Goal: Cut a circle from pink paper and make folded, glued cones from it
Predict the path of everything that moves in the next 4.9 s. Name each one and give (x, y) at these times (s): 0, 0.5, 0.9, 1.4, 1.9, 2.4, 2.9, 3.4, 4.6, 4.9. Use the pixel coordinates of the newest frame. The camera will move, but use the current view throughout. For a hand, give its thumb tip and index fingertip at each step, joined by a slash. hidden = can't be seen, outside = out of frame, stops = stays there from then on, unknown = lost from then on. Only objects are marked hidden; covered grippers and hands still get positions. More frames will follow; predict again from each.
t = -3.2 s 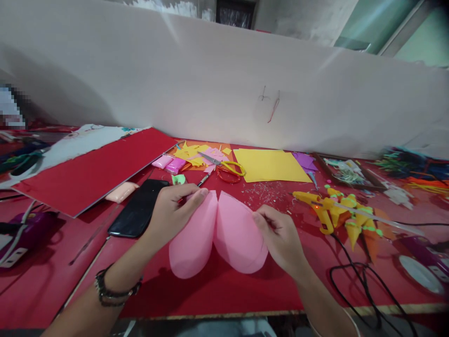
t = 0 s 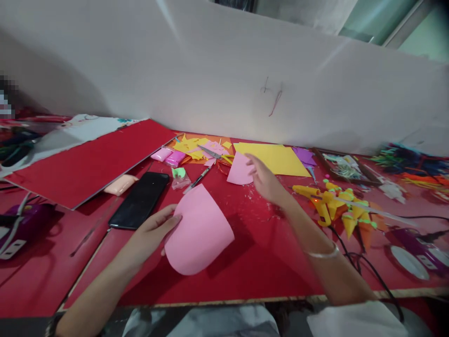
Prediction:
pink paper sector with folds: (198, 231) (226, 241) (227, 231) (228, 228) (227, 228) (228, 228) (228, 228) (226, 225) (226, 227) (227, 230)
left hand: (184, 216)/(185, 217) (207, 228)/(209, 207) (218, 265)/(224, 252) (215, 242)/(213, 223) (212, 242)/(214, 228) (212, 241)/(217, 226) (203, 243)/(215, 225) (226, 257)/(241, 248) (179, 270)/(207, 254) (176, 270)/(206, 253)
right hand: (256, 176)/(247, 156) (248, 242)/(237, 240) (248, 249)/(240, 248) (243, 235)/(248, 242) (243, 230)/(246, 238) (243, 229)/(247, 236) (246, 230)/(248, 236) (245, 229)/(248, 233) (244, 256)/(223, 249) (277, 254)/(250, 246)

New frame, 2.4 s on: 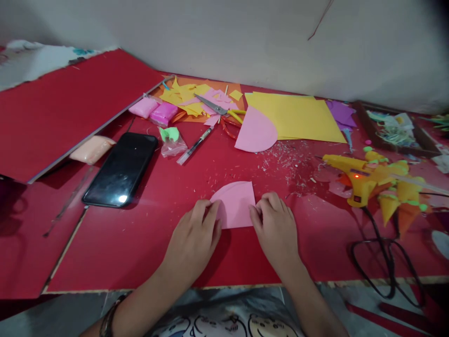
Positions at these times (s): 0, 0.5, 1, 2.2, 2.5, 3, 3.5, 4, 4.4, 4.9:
pink paper sector with folds: (234, 205) (234, 206) (232, 201) (232, 205) (232, 208) (229, 211) (229, 213) (236, 212) (250, 210) (253, 212)
small pink paper quarter circle: hidden hidden hidden hidden hidden hidden hidden (254, 186) (276, 201) (276, 201)
left hand: (215, 221)/(220, 203) (203, 223)/(218, 202) (231, 240)/(249, 229) (176, 252)/(208, 234) (173, 252)/(207, 233) (179, 254)/(207, 237) (195, 232)/(217, 222) (221, 218)/(235, 206) (240, 208)/(243, 199) (251, 203)/(250, 183)
right hand: (252, 207)/(257, 214) (255, 208)/(257, 214) (255, 206)/(257, 210) (253, 238)/(228, 230) (295, 240)/(261, 228) (244, 218)/(229, 192) (240, 219)/(223, 190) (263, 191)/(253, 198) (295, 200)/(281, 198) (289, 201)/(287, 197)

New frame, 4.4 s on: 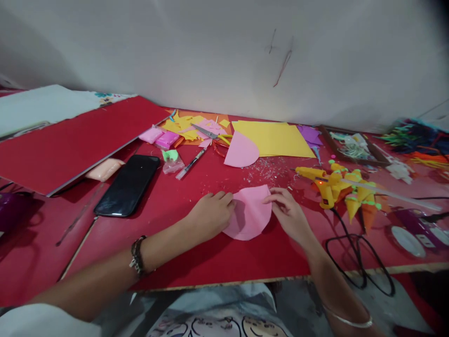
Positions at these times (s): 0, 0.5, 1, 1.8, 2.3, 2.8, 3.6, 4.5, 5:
pink paper sector with folds: (239, 215) (241, 217) (245, 217) (242, 224) (243, 222) (245, 222) (236, 219) (221, 225) (224, 218)
small pink paper quarter circle: (259, 206) (259, 206) (263, 208) (259, 209) (271, 214) (280, 217) (244, 186) stops
left hand: (229, 213)/(233, 206) (239, 209)/(239, 193) (238, 211)/(240, 196) (238, 210)/(239, 203) (239, 210)/(238, 201) (239, 209)/(241, 195) (219, 212)/(223, 188) (213, 257)/(228, 207) (211, 236)/(222, 231)
right hand: (274, 204)/(263, 203) (269, 205)/(268, 203) (272, 202)/(271, 196) (270, 211)/(265, 210) (282, 218)/(276, 219) (292, 223)/(286, 222) (262, 201)/(261, 183) (241, 235)/(237, 235) (245, 232)/(244, 234)

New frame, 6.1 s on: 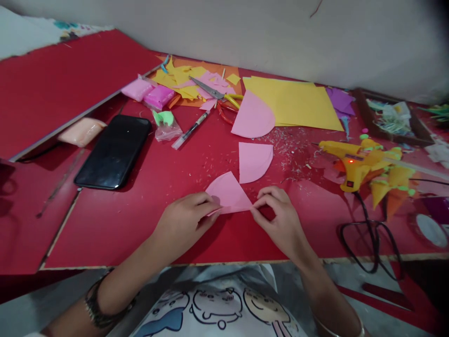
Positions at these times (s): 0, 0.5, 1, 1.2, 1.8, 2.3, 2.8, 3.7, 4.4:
left hand: (215, 211)/(220, 209) (215, 211)/(220, 209) (216, 207)/(215, 202) (216, 205)/(212, 202) (217, 204)/(210, 202) (215, 204)/(210, 202) (217, 203)/(204, 206) (201, 212)/(233, 209) (174, 223)/(211, 213)
right hand: (255, 207)/(256, 211) (254, 208)/(251, 207) (247, 206)/(250, 209) (248, 205)/(251, 208) (255, 200)/(251, 201) (245, 203)/(248, 204) (244, 202)/(248, 206) (244, 201)/(247, 206) (248, 202)/(249, 204)

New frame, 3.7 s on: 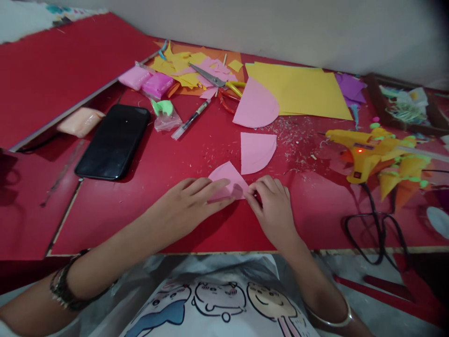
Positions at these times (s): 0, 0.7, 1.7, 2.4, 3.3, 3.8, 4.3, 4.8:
pink paper sector with folds: (229, 181) (225, 185) (227, 185) (241, 189) (239, 193) (239, 194) (239, 194) (240, 210)
left hand: (202, 203)/(234, 200) (175, 214)/(212, 204) (186, 210)/(202, 206) (229, 189)/(231, 188) (229, 215)/(222, 211) (225, 207)/(212, 213) (221, 212)/(218, 210) (224, 236)/(232, 231)
right hand: (245, 193)/(249, 197) (249, 193)/(251, 195) (258, 204)/(251, 189) (250, 200)/(252, 195) (245, 208)/(243, 207) (241, 197)/(251, 201) (246, 200)/(246, 200) (256, 211)/(245, 213)

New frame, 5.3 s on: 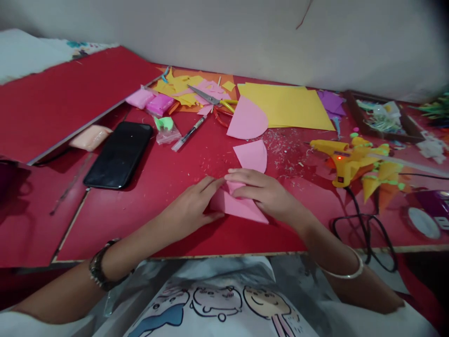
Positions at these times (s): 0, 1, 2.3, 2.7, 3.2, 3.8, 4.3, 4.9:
pink paper sector with folds: (237, 201) (230, 189) (226, 192) (227, 192) (225, 192) (225, 192) stops
left hand: (222, 209)/(227, 182) (222, 206)/(224, 203) (210, 204)/(199, 211) (210, 204)/(203, 207) (203, 205)/(209, 195) (201, 205)/(210, 191) (201, 205)/(211, 195) (201, 206)/(220, 197)
right hand: (239, 192)/(231, 199) (248, 206)/(244, 208) (251, 199)/(250, 200) (254, 201)/(246, 202) (226, 206)/(245, 198) (244, 203)/(249, 202) (266, 201)/(258, 193) (241, 207)/(235, 195)

